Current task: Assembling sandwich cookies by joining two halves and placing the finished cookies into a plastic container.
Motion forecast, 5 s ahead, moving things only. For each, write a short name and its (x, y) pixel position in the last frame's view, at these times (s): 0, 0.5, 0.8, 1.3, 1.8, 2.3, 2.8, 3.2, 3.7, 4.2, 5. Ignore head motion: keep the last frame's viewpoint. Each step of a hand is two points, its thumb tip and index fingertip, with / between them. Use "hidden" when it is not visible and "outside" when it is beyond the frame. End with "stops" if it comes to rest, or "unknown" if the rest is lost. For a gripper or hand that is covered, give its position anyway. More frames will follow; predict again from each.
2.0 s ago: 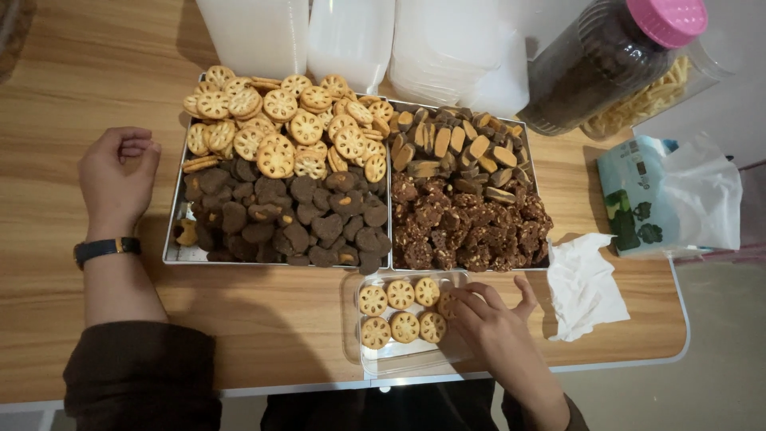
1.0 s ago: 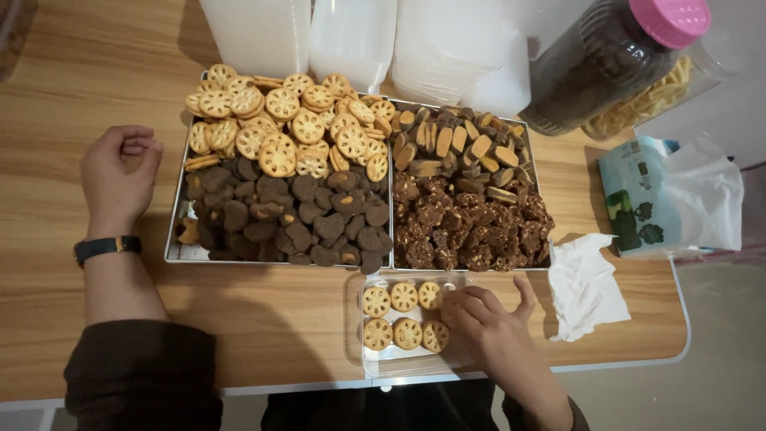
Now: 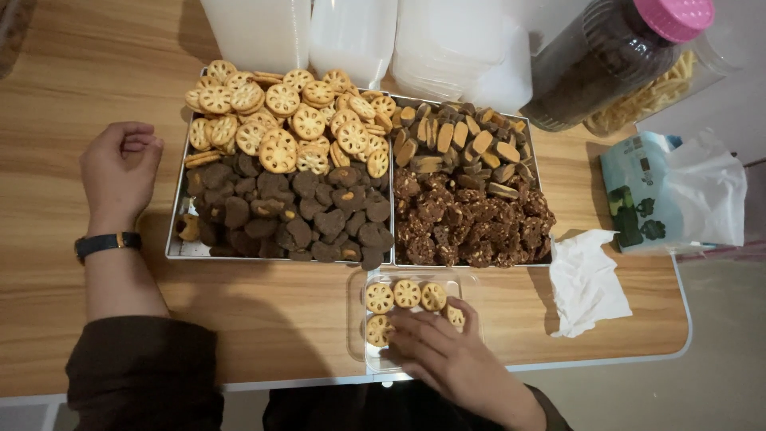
clear plastic container: (416, 322) (416, 324) (431, 335) (430, 336) (430, 340) (430, 340) (430, 340) (429, 332) (423, 321) stops
round sandwich cookie: (455, 316) (454, 308) hidden hidden hidden (468, 330) (468, 328) (467, 322) hidden hidden (457, 313)
round sandwich cookie: (433, 296) (437, 299) (439, 300) (442, 303) (442, 306) (444, 315) (443, 314) (442, 309) (432, 296) stops
round sandwich cookie: (407, 293) (411, 300) (414, 304) (418, 309) (419, 328) (419, 327) (419, 327) (417, 322) (409, 310) stops
left hand: (154, 141)/(152, 132) (154, 143)/(151, 133) (154, 141)/(151, 132) (153, 143)/(150, 132) (153, 144)/(150, 133) (152, 145)/(150, 133) (152, 143)/(150, 133) (154, 142)/(151, 132) (155, 145)/(152, 134) (154, 144)/(151, 134) (132, 134)/(131, 125)
right hand: (400, 365)/(392, 341) (398, 333)/(390, 305) (398, 339)/(387, 314) (434, 353)/(428, 307) (443, 336)/(427, 317) (479, 328)/(460, 308) (487, 336)/(473, 316) (463, 374)/(456, 362) (421, 363)/(426, 298) (423, 368)/(430, 300) (522, 360)/(523, 297)

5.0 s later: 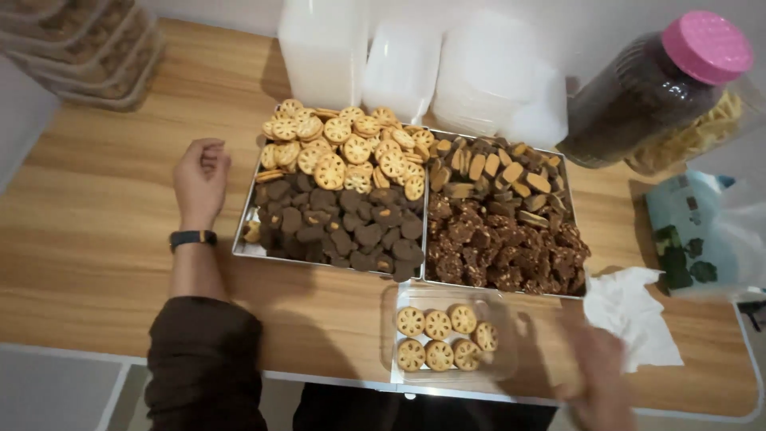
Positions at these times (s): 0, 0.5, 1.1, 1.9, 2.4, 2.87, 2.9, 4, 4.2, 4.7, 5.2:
crumpled white tissue: (632, 316) (626, 312) (613, 314) (627, 318) stops
round sandwich cookie: hidden hidden hidden (403, 178) (436, 336) (424, 332) (423, 332) hidden hidden (413, 350) (413, 350)
left hand: (223, 156)/(223, 148) (305, 152)/(305, 136) (406, 174)/(392, 148) (409, 186)/(409, 171) (447, 330)/(442, 328) (434, 339)/(433, 337) (432, 343)/(431, 337) (414, 392)/(426, 358) (417, 389)/(430, 355) (403, 250)/(403, 230) (294, 151)/(291, 126)
right hand: (551, 385)/(554, 322) (606, 318)/(610, 309) (597, 320)/(598, 313) (619, 313)/(617, 304) (619, 314)/(616, 307) (618, 313)/(612, 310) (618, 313)/(613, 310) (618, 314)/(610, 311) (617, 315)/(610, 313) (609, 316)/(613, 308) (614, 310)/(617, 304)

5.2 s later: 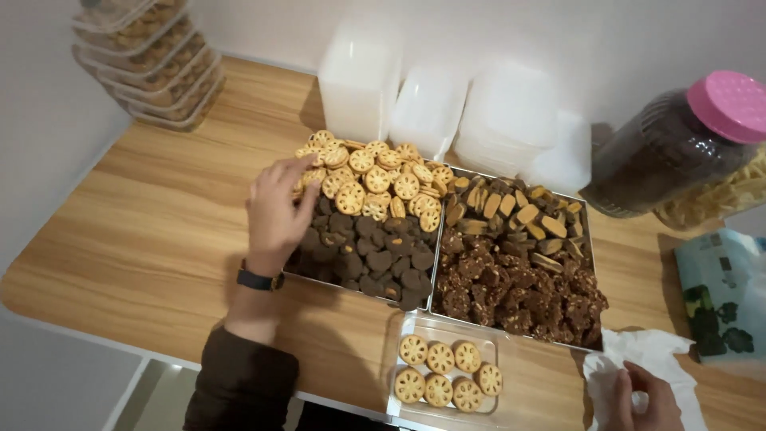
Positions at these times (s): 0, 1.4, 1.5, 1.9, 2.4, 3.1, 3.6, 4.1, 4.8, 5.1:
round sandwich cookie: hidden hidden hidden hidden hidden (439, 243) (461, 278) (457, 280) stops
left hand: (316, 179)/(317, 156) (250, 178)/(233, 163) (251, 177)/(234, 164) (250, 175)/(234, 163) (252, 177)/(238, 164) (359, 210)/(383, 212) (443, 293)/(449, 277) (441, 286)/(439, 282) (443, 290)/(448, 278) (443, 291)/(448, 280)
right hand: (625, 369)/(629, 363) (433, 208)/(428, 198) (428, 200)/(423, 190) (427, 209)/(426, 197) (437, 227)/(426, 197) (445, 255)/(440, 231) (466, 286)/(469, 273) (508, 284)/(515, 279) (462, 312)/(463, 302) (460, 313)/(461, 300)

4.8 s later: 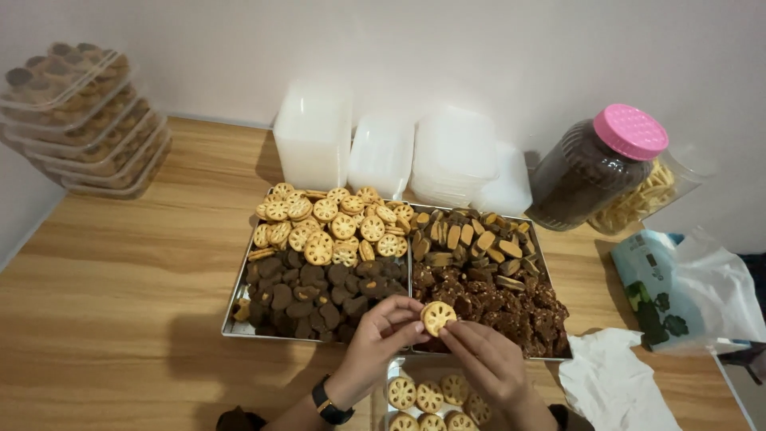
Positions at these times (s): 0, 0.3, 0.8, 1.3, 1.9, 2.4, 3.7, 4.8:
round sandwich cookie: (438, 317) (437, 317) (433, 320) (438, 333) (438, 330) (443, 378) (433, 425) outside
left hand: (423, 324)/(426, 312) (424, 325)/(427, 314) (427, 331)/(425, 314) (435, 341)/(435, 324) (433, 339)/(434, 322) (421, 330)/(417, 299) (420, 352)/(430, 346) (420, 360)/(430, 354)
right hand: (444, 343)/(444, 333) (443, 344)/(442, 332) (444, 344)/(450, 328) (443, 345)/(439, 327) (441, 342)/(438, 327) (455, 382)/(454, 366) (439, 422)/(421, 410) outside/(416, 420)

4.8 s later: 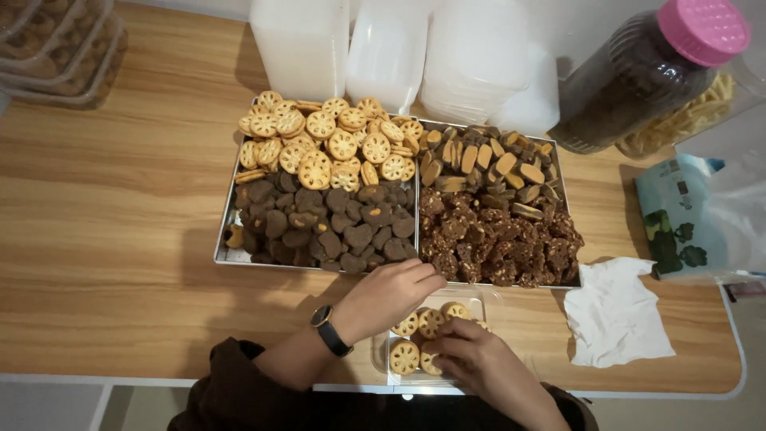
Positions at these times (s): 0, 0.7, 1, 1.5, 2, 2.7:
round sandwich cookie: hidden hidden hidden hidden (258, 164) (435, 261)
left hand: (427, 292)/(438, 287) (434, 293)/(441, 287) (349, 199)/(358, 178) (284, 162)/(286, 145) (281, 161)/(276, 150) (423, 264)/(421, 258)
right hand: (434, 361)/(422, 350) (436, 362)/(420, 340) (495, 337)/(494, 308) (498, 324)/(496, 302) stops

